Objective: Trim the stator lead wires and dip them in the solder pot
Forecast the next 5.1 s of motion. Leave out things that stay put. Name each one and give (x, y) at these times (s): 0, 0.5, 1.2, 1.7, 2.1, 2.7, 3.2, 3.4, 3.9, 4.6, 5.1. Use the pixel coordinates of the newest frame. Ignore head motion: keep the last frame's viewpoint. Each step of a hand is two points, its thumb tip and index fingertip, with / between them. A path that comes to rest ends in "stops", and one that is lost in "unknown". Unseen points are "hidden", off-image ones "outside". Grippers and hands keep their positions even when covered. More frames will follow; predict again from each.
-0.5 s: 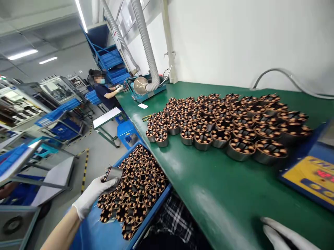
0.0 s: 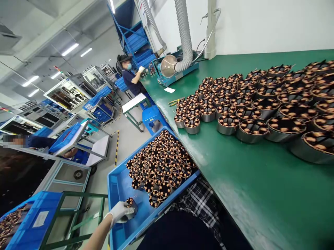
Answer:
copper-wound stator: hidden hidden (311, 192) outside outside outside outside outside outside outside hidden
left hand: (135, 206)/(133, 211) (160, 168)/(162, 166) (326, 209)/(317, 196) unknown

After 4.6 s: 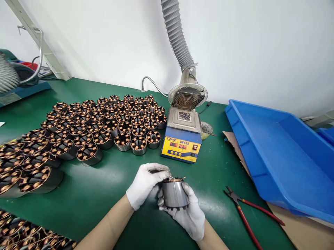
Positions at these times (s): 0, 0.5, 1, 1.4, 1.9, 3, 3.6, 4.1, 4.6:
copper-wound stator: (175, 194) (183, 190) (180, 192) (178, 192) (177, 186) (168, 193) stops
left hand: (172, 176)/(169, 172) (178, 225)/(184, 175) (164, 164)/(167, 172) (169, 171)/(175, 166) (152, 153)/(157, 155) (168, 173)/(169, 173) (170, 176)/(167, 174) (173, 173)/(169, 170) (166, 169)/(169, 172)
right hand: (180, 181)/(163, 187) (191, 175)/(175, 175) (186, 177)/(165, 184) (183, 177)/(164, 186) (166, 191)/(178, 170) (160, 198)/(170, 176) (159, 198)/(169, 176) (158, 198)/(168, 176) (157, 198)/(171, 172)

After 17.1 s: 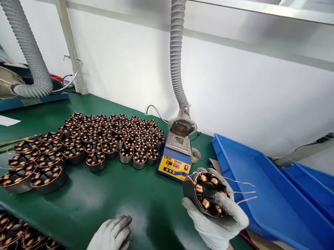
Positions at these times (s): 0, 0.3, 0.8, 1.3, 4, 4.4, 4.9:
copper-wound stator: (209, 195) (201, 200) (178, 204) (163, 212) hidden hidden hidden
copper-wound stator: (49, 179) (49, 179) (49, 179) (49, 179) (56, 186) (151, 229) (162, 236)
left hand: (128, 231)/(132, 226) (129, 232)/(131, 228) (130, 229)/(132, 228) (133, 228)/(134, 228) (73, 184)/(64, 191) (148, 247)/(153, 225) (165, 247)/(167, 232)
right hand: (183, 196)/(211, 190) (191, 208)/(212, 196) (170, 213)/(181, 202) (163, 229)/(166, 209) (182, 190)/(180, 191) (161, 226)/(157, 218) (183, 213)/(192, 224)

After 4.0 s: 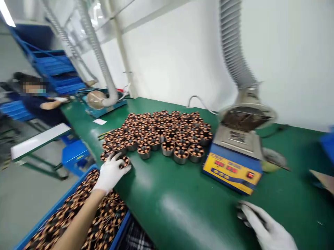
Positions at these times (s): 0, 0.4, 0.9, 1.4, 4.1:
copper-wound stator: (123, 164) (197, 231) (211, 246) (210, 246) (222, 247)
left hand: (132, 165)/(127, 169) (194, 248)/(200, 229) outside/(219, 247) outside/(213, 247) (211, 206)/(205, 200)
right hand: (244, 205)/(240, 205) (209, 235)/(205, 224) (247, 237)/outside (271, 249)/outside (236, 234)/(201, 226)

